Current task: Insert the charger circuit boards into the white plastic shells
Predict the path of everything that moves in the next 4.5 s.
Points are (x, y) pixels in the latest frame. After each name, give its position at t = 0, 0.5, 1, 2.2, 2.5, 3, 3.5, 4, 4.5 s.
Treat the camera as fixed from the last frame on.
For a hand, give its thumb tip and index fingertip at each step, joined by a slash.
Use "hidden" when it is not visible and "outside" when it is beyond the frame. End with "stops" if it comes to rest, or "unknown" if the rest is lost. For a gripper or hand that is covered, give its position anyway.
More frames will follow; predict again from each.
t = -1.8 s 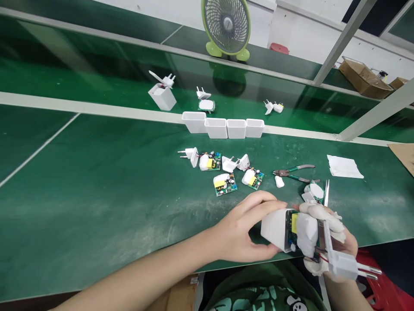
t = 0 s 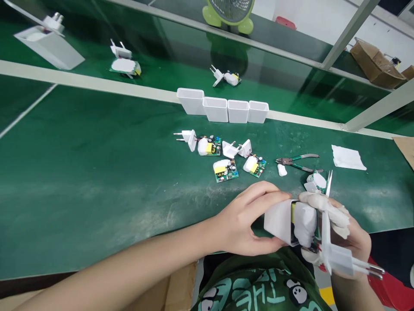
white plastic charger shell: (279, 221) (275, 215) (278, 213) (296, 225) (277, 219) (291, 233) (278, 224) (295, 231) (292, 226)
charger circuit board with plug cap: (303, 223) (291, 219) (285, 210) (309, 229) (289, 218) (292, 217) (296, 217) (291, 229) (289, 224)
left hand: (285, 235)/(294, 198) (287, 259)/(298, 193) (302, 228)/(294, 197) (267, 223)/(275, 192) (279, 240)/(285, 199) (293, 251)/(296, 206) (295, 282)/(296, 202) (278, 229)/(280, 212) (280, 232)/(272, 218)
right hand: (305, 245)/(315, 203) (296, 222)/(294, 205) (287, 221)/(291, 204) (296, 235)/(288, 225) (294, 239)/(288, 224) (307, 229)/(298, 218) (294, 237)/(302, 214) (294, 242)/(314, 224) (327, 212)/(326, 197)

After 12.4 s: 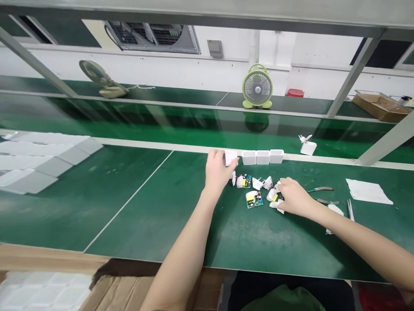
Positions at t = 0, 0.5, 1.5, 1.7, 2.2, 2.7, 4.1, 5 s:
white plastic charger shell: (230, 158) (284, 219) (292, 215) (289, 221) (289, 225) (293, 216) (289, 215) (288, 215)
charger circuit board with plug cap: (275, 197) (286, 172) (323, 182) (314, 192) (305, 204) (311, 197) hidden hidden
left hand: (234, 158)/(229, 157) (293, 225)/(283, 220) (291, 232)/(297, 202) (285, 232)/(296, 207) (296, 232)/(292, 199) (294, 230)/(294, 207) (292, 226)/(297, 201) (291, 225)/(296, 200)
right hand: (278, 204)/(279, 196) (292, 179)/(286, 180) (333, 197)/(323, 168) (329, 214)/(321, 183) (312, 226)/(300, 204) (316, 228)/(311, 192) unknown

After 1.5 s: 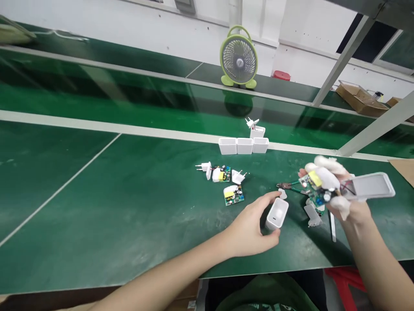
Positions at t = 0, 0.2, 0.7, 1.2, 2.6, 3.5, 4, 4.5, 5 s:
white plastic charger shell: (277, 213) (273, 220) (272, 224) (277, 214) (274, 216) (273, 216) (275, 219) (274, 220) (284, 229)
charger circuit board with plug cap: (320, 184) (308, 195) (295, 207) (303, 201) hidden hidden hidden (284, 209) (282, 228)
left hand: (275, 231)/(282, 198) (268, 231)/(281, 203) (279, 228)/(277, 195) (278, 228)/(279, 204) (277, 226)/(284, 200) (276, 226)/(282, 199) (278, 230)/(282, 201) (277, 230)/(283, 202) (273, 246)/(289, 210)
right hand: (324, 196)/(313, 162) (318, 214)/(309, 178) (299, 227)/(285, 201) (303, 229)/(298, 189) unknown

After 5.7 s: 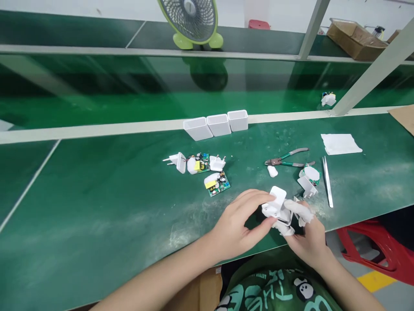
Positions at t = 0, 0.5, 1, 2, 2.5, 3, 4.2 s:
white plastic charger shell: (281, 218) (279, 216) (279, 215) (288, 215) (285, 217) (279, 227) (280, 212)
charger circuit board with plug cap: (278, 209) (274, 214) (273, 211) (290, 218) (296, 213) hidden (273, 213)
left hand: (273, 217)/(277, 202) (269, 212)/(278, 192) (275, 231)/(284, 224) (255, 220)/(255, 191) (272, 252)/(270, 205) (284, 264)/(276, 204) (271, 221)/(259, 202)
right hand: (283, 219)/(283, 208) (281, 220)/(283, 206) (281, 220)/(282, 209) (295, 227)/(284, 222) (296, 227)/(295, 207) unknown

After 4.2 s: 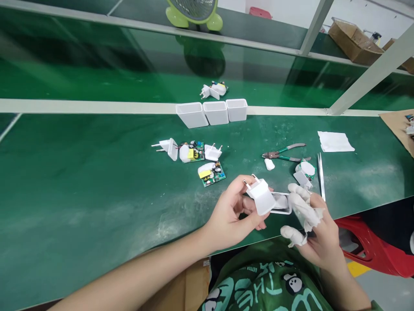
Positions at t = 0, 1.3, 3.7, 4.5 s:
white plastic charger shell: (279, 203) hidden (209, 35) (209, 35)
charger circuit board with plug cap: (274, 202) (278, 217) hidden hidden
white plastic charger shell: (191, 114) (191, 114) (189, 115) (210, 170)
charger circuit board with plug cap: (212, 173) (212, 173) (212, 173) (235, 143)
left hand: (270, 211)/(258, 192) (264, 230)/(262, 199) (198, 110)/(184, 103) (215, 178)/(216, 160)
right hand: (285, 227)/(291, 199) (290, 228)/(295, 208) (269, 165)/(258, 149) (245, 139)/(229, 138)

